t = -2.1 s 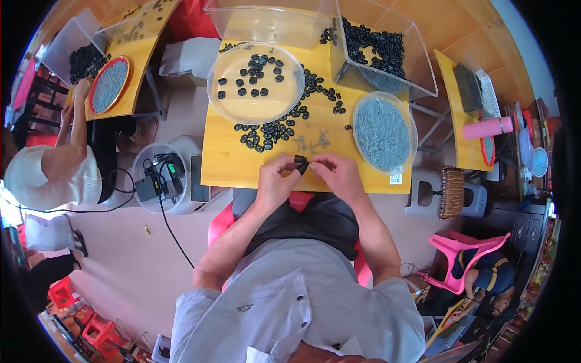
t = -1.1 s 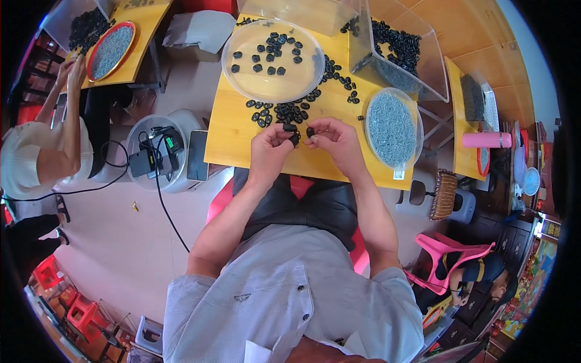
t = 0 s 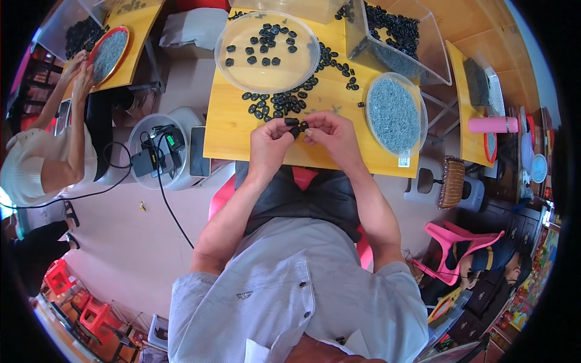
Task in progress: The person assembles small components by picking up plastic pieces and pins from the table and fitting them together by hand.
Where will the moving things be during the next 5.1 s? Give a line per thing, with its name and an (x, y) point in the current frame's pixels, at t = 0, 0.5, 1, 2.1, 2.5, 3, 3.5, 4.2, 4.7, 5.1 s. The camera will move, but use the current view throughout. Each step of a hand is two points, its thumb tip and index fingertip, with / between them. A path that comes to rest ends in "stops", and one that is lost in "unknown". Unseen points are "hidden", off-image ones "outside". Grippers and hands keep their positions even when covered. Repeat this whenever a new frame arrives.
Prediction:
black plastic piece: (298, 129) (298, 130) (301, 129) (311, 145) (310, 142) (314, 130) hidden hidden hidden hidden
black plastic piece: (303, 125) (301, 126) (305, 125) (313, 145) (311, 141) (315, 130) hidden hidden hidden hidden
left hand: (293, 132)/(297, 124) (291, 133)/(295, 125) (295, 132)/(299, 125) (303, 152)/(304, 140) (303, 147)/(301, 141) (304, 144)/(302, 135) (301, 140)/(303, 130) (303, 139)/(304, 130) (305, 143)/(308, 133) (332, 177)/(340, 166)
right hand: (309, 131)/(305, 120) (306, 130)/(304, 124) (309, 131)/(306, 123) (318, 144)/(318, 135) (314, 141)/(316, 135) (318, 129)/(318, 124) (356, 77)/(354, 72) (352, 85)/(347, 81) (349, 100)/(349, 99) (357, 104)/(358, 101)

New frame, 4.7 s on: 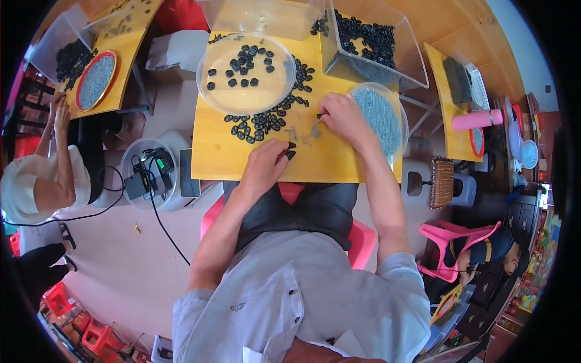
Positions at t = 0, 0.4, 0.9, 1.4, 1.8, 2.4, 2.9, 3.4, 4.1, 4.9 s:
black plastic piece: (320, 116) (329, 114) (333, 155) (309, 169) (300, 162) (299, 154) (297, 157) (300, 158) (299, 158) (295, 160)
small metal pin: hidden hidden hidden hidden hidden (314, 151) (304, 157) (305, 157) (304, 158) hidden
left hand: (287, 159)/(289, 150) (316, 189)/(323, 178) (307, 179)/(315, 168) (301, 175)/(308, 166) (296, 165)/(299, 156) (290, 159)/(296, 149) (294, 163)/(298, 149) (294, 164)/(298, 153) (296, 163)/(299, 153) (292, 164)/(293, 159)
right hand: (327, 114)/(327, 112) (335, 116)/(336, 114) (339, 157)/(338, 151) (330, 163)/(331, 160) (332, 150)/(332, 148) (319, 152)/(319, 148) (310, 158)/(305, 152) (310, 158)/(310, 153) (308, 159)/(309, 152) (303, 160)/(303, 156)

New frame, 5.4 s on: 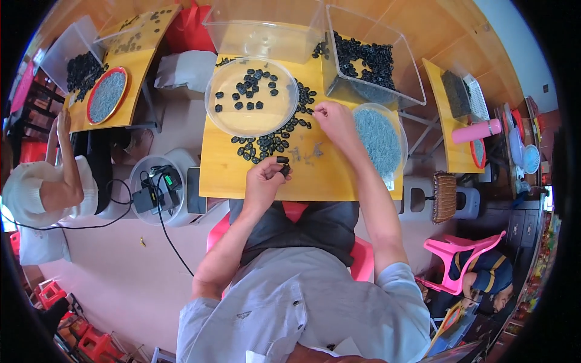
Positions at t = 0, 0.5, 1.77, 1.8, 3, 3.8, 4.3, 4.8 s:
black plastic piece: (287, 168) (283, 162) (286, 164) (286, 165) (295, 173) (295, 182) (294, 184) (300, 181)
black plastic piece: (313, 112) (310, 118) (290, 161) (290, 161) (296, 170) (298, 181) (297, 183) (301, 180)
left hand: (283, 172)/(286, 163) (280, 165)/(282, 158) (282, 170)/(285, 161) (281, 170)/(284, 161) (288, 178)/(290, 163) (292, 187)/(287, 182) (291, 187)/(286, 184) (294, 188)/(291, 180)
right hand: (318, 113)/(318, 112) (313, 124)/(313, 118) (295, 165)/(292, 159) (295, 165)/(292, 159) (302, 168)/(300, 165) (302, 180)/(304, 177) (302, 182)/(303, 178) (305, 177)/(306, 174)

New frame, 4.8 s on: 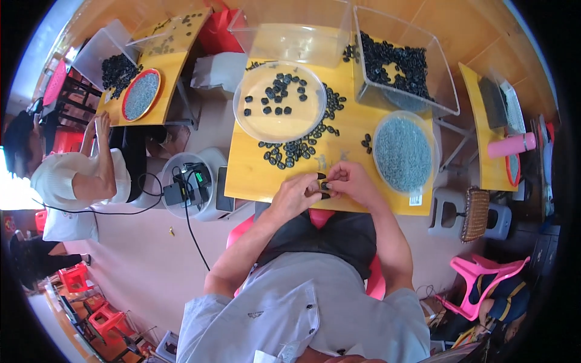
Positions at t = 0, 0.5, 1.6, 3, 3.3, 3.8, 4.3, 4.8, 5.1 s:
black plastic piece: (324, 186) (249, 116) stops
black plastic piece: (325, 185) (249, 116) stops
black plastic piece: (337, 132) (337, 132) (318, 178) (317, 179) (316, 183) (313, 184) (303, 172) stops
left hand: (317, 193)/(314, 185) (317, 189)/(314, 183) (311, 182)/(314, 174) (311, 182)/(314, 177) (312, 185)/(317, 179) (311, 188)/(316, 179) (299, 176)/(301, 166) stops
right hand: (329, 183)/(330, 179) (338, 120)/(336, 116) (324, 178)/(322, 173) (326, 180)/(325, 176) (328, 189)/(325, 185) (325, 194)/(319, 185) (348, 174)/(349, 170) (335, 159)/(336, 158) (336, 152)/(336, 151)

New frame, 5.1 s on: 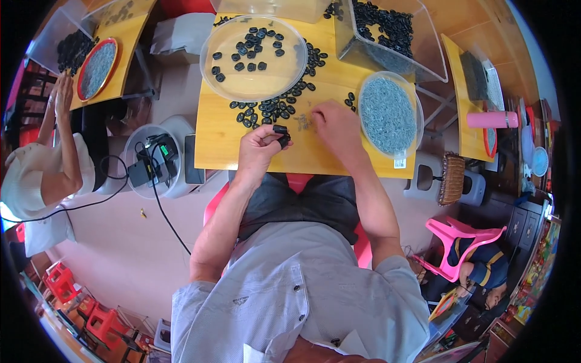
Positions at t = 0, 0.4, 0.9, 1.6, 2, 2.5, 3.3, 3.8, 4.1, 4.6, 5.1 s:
black plastic piece: (310, 86) (310, 86) (310, 86) (310, 86) (310, 86) (310, 86) (310, 86) (310, 86) (312, 85) (321, 112) (303, 135)
right hand: (318, 115)/(318, 114) (316, 117)/(316, 116) (315, 119)/(316, 117) (299, 136)/(297, 131) (299, 136)/(298, 132) (302, 137)/(301, 132) (303, 139)/(304, 136) (317, 102)/(318, 100) (315, 86)/(317, 82) (320, 116)/(320, 111) (307, 137)/(302, 129)

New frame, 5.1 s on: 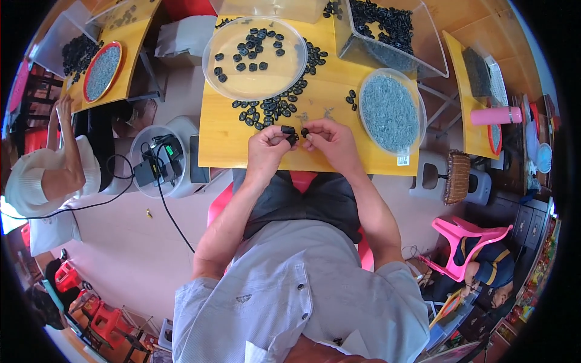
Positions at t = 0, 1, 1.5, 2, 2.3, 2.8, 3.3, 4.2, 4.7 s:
black plastic piece: (295, 137) (294, 136) (294, 136) (293, 135) (295, 137) (295, 136) (304, 145) stops
black plastic piece: (305, 132) (299, 134) (298, 132) (298, 132) (299, 134) (298, 133) (306, 144) stops
left hand: (289, 140)/(292, 133) (290, 139)/(292, 132) (290, 137)/(291, 131) (290, 136)/(291, 130) (291, 138)/(293, 131) (291, 139)/(293, 131) (297, 152)/(301, 137) (298, 154)/(295, 147) (299, 153)/(296, 144)
right hand: (310, 135)/(305, 127) (305, 137)/(300, 129) (305, 135)/(301, 129) (303, 136)/(300, 129) (306, 136)/(301, 131) (306, 135)/(300, 130) (311, 142)/(312, 135) (309, 146)/(311, 143) (309, 145)/(311, 142)

